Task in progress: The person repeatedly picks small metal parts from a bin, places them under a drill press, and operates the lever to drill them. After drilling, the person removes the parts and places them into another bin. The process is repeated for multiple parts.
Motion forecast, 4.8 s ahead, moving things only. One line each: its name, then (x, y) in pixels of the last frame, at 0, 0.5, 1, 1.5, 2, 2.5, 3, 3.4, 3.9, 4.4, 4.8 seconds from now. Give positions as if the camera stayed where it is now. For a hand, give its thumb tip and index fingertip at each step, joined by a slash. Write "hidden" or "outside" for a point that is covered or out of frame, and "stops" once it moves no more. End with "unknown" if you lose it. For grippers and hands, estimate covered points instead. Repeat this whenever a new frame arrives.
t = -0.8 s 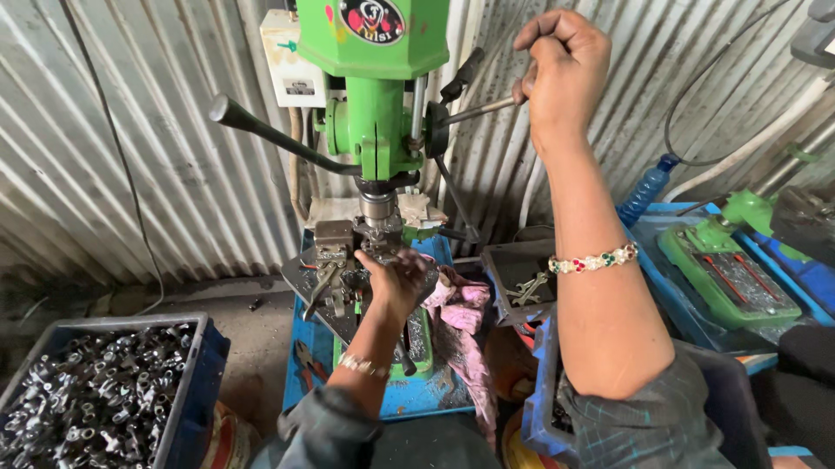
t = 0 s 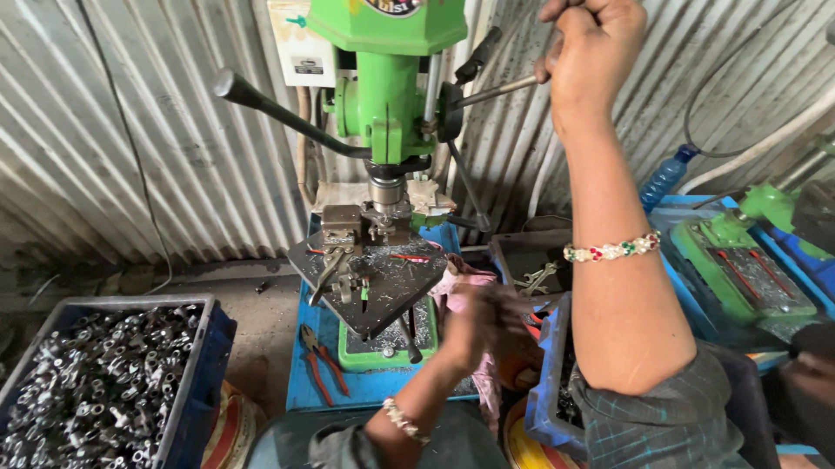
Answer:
drill press feed lever: (498, 90) (495, 92) (497, 92) (497, 91) (497, 92) (498, 93) (491, 128) (489, 130) (491, 134) stops
small metal part: hidden (375, 239) (376, 236) (379, 232) (388, 225) stops
left hand: (479, 286)/(511, 294) (396, 296)/(384, 280) (383, 263)/(386, 265) (376, 248)/(365, 236) (365, 235)/(330, 221) (353, 211)/(334, 198) (356, 212)/(337, 208) stops
right hand: (568, 17)/(550, 20) (567, 16)/(551, 20) (565, 19)/(553, 22) (567, 17)/(547, 21) (566, 23)/(549, 25) (564, 27)/(550, 29) (553, 121)/(540, 125) (552, 132)/(539, 136) (550, 141)/(537, 149) (547, 151)/(533, 158) (546, 159)/(532, 166)

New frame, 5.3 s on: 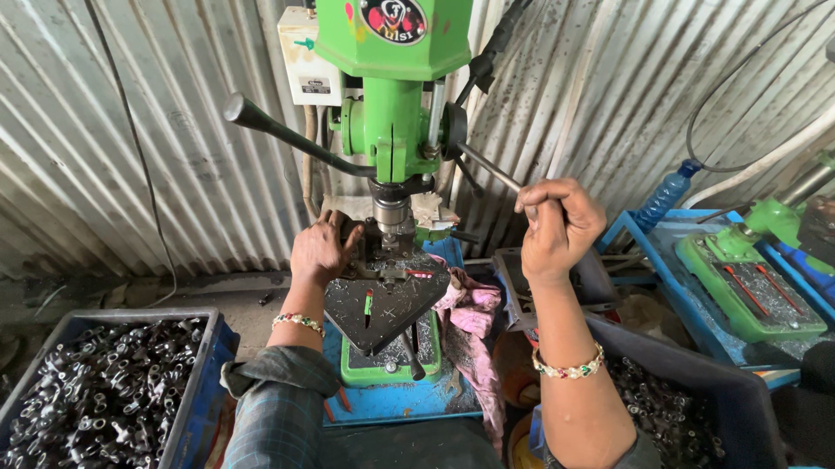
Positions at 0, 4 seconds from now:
left hand: (360, 227)/(340, 224) outside/(69, 464)
right hand: (547, 193)/(533, 200) (383, 128)/(381, 147)

